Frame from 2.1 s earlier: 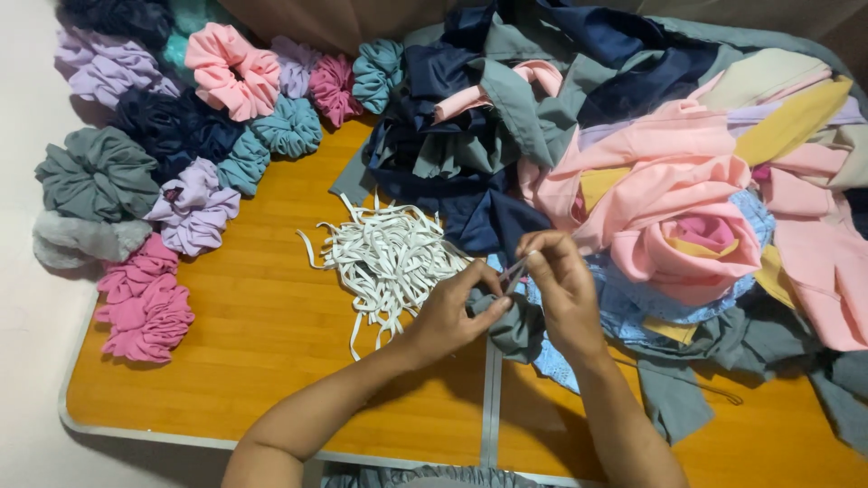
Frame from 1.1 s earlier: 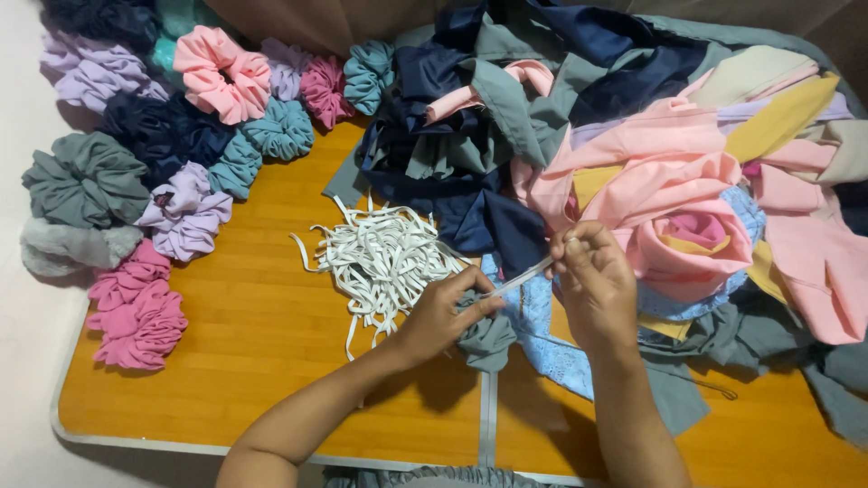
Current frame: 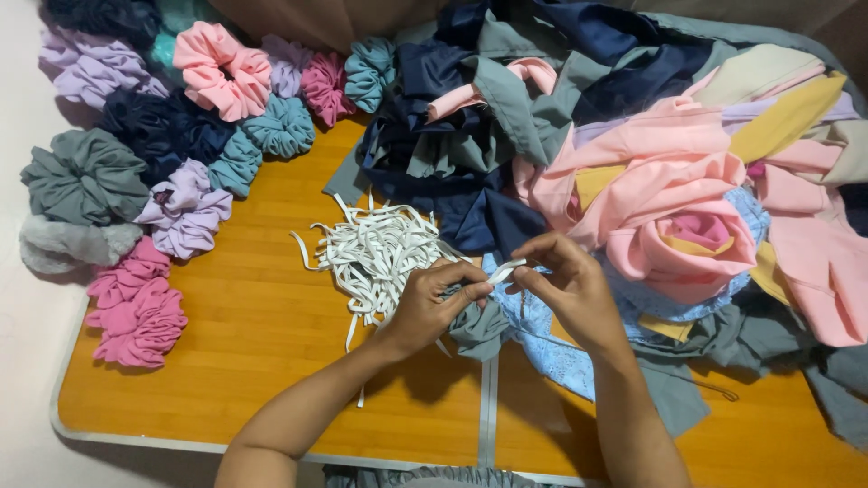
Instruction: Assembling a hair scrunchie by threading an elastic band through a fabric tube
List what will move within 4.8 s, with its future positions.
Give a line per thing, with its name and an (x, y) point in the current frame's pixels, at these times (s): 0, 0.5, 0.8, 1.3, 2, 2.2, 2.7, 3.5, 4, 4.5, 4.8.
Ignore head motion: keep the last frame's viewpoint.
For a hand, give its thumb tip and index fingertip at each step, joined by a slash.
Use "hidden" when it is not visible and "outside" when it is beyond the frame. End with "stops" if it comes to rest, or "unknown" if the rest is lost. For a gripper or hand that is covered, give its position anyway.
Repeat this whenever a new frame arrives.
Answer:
grey-green fabric scrunchie: (477, 327) (476, 324) (476, 330) (473, 330) (474, 331) (472, 335) (451, 308) (487, 326) (494, 338) (480, 330) (491, 345)
white elastic band: (503, 272) (497, 267) (503, 279) (501, 284) (512, 284) (516, 277) (455, 254) (483, 280) (485, 296) (477, 289) (486, 300)
left hand: (491, 283)/(494, 290) (489, 279)/(492, 285) (495, 289)/(499, 295) (494, 291)/(496, 295) (494, 297)/(497, 297) (491, 298)/(492, 280) (456, 259)/(458, 253) (485, 286)/(486, 287) (485, 300)/(490, 298) (479, 288)/(483, 283) (479, 302)/(486, 292)
right hand: (514, 272)/(515, 252) (513, 272)/(516, 254) (519, 275)/(499, 255) (517, 277)/(512, 273) (545, 281)/(543, 266) (554, 271)/(554, 254) (491, 288)/(482, 295) (495, 292)/(483, 265) (491, 301)/(483, 288) (489, 287)/(488, 290) (494, 299)/(502, 295)

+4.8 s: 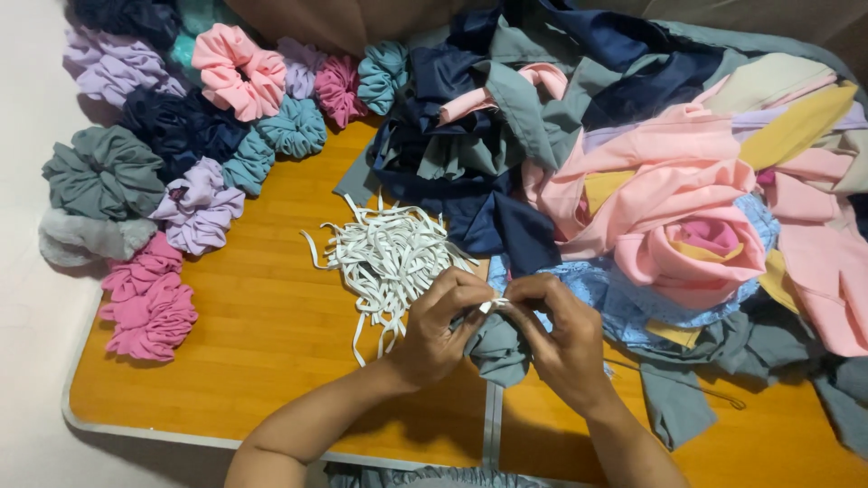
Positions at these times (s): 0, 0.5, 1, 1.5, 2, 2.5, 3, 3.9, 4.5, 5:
grey-green fabric scrunchie: (498, 348) (483, 333) (489, 327) (483, 338) (499, 354) (489, 335) (480, 332) (490, 357) (486, 338) (488, 300)
white elastic band: (494, 304) (489, 287) (496, 287) (495, 300) (499, 303) (497, 290) (487, 288) (491, 313) (489, 294) (488, 264)
left hand: (487, 306)/(494, 296) (483, 286)/(460, 280) (496, 292)/(500, 287) (495, 300)/(500, 292) (497, 307)/(499, 302) (498, 287)/(499, 279) (487, 283)/(487, 274) (490, 309)/(459, 295) (481, 292)/(448, 292) (485, 264)/(456, 272)
right hand: (501, 303)/(510, 299) (502, 292)/(495, 294) (509, 291)/(494, 289) (509, 297)/(500, 301) (510, 297)/(535, 293) (508, 289)/(523, 303) (494, 289)/(505, 303) (500, 301)/(531, 299) (500, 297)/(502, 290) (495, 270)/(495, 262)

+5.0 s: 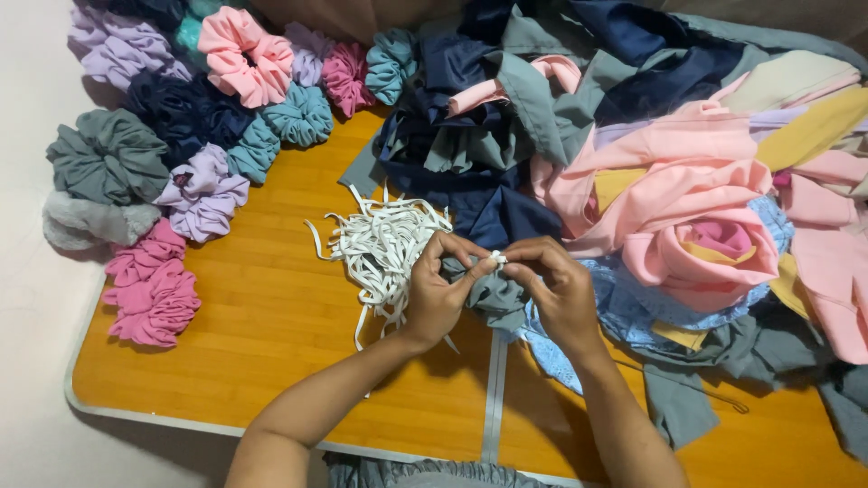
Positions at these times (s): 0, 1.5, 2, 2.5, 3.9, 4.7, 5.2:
grey-green fabric scrunchie: (496, 296) (500, 294) (500, 318) (490, 345) (481, 357) (470, 368) (481, 326)
white elastic band: (498, 259) (508, 258) (505, 290) (507, 316) (512, 327) (525, 341) (526, 296)
left hand: (494, 258)/(464, 266) (501, 266)/(487, 255) (505, 301)/(499, 276) (501, 316)/(504, 308) (510, 329)/(495, 324) (501, 343)/(483, 337) (511, 299)/(490, 298)
right hand: (504, 265)/(504, 257) (531, 245)/(532, 242) (504, 291)/(510, 281) (520, 315)/(526, 307) (521, 333)/(518, 321) (551, 348)/(559, 356) (531, 296)/(543, 308)

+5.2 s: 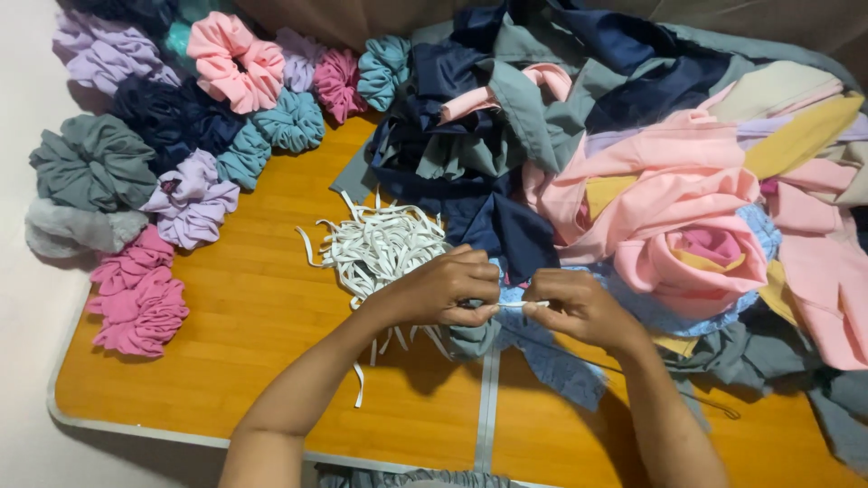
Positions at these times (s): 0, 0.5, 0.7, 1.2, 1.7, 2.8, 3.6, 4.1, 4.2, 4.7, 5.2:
grey-green fabric scrunchie: (472, 335) (459, 337) (459, 338) (503, 259) (531, 264) (491, 258) (539, 291) (531, 255) (536, 259) (537, 246) (553, 252)
white elastic band: (517, 305) (511, 306) (514, 305) (492, 202) (514, 231) (493, 230) hidden hidden hidden hidden hidden
left hand: (501, 308)/(481, 307) (487, 310)/(471, 307) (489, 307)/(473, 306) (494, 220)/(483, 231) (501, 272)/(493, 190) (479, 229)/(477, 204) (531, 278)/(530, 253) (512, 288)/(505, 277) (510, 303)/(516, 300) (514, 303)/(521, 306) (525, 291)/(532, 284)
right hand: (521, 305)/(534, 317) (535, 304)/(556, 319) (538, 301)/(561, 316) (506, 316)/(552, 219) (578, 257)/(583, 235) (533, 263)/(541, 251) (563, 256)/(567, 242) (560, 258)/(568, 244) (558, 259)/(562, 250) (532, 268)/(549, 253) (564, 258)/(565, 256)

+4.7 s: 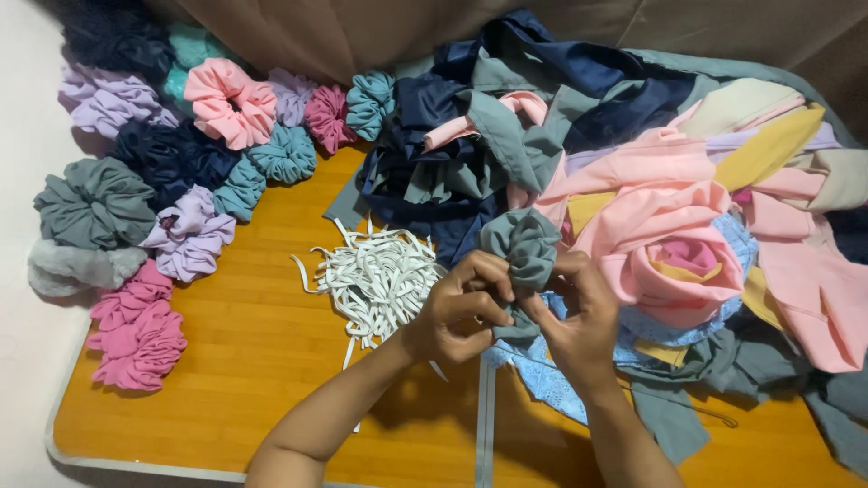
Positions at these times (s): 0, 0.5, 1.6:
grey-green fabric scrunchie: (521, 264) (538, 269) (536, 284)
left hand: (503, 321)/(508, 324) (512, 308)/(517, 301) (535, 339)/(509, 246)
right hand: (518, 286)/(533, 270) (549, 274)/(550, 272) (555, 275)/(571, 258)

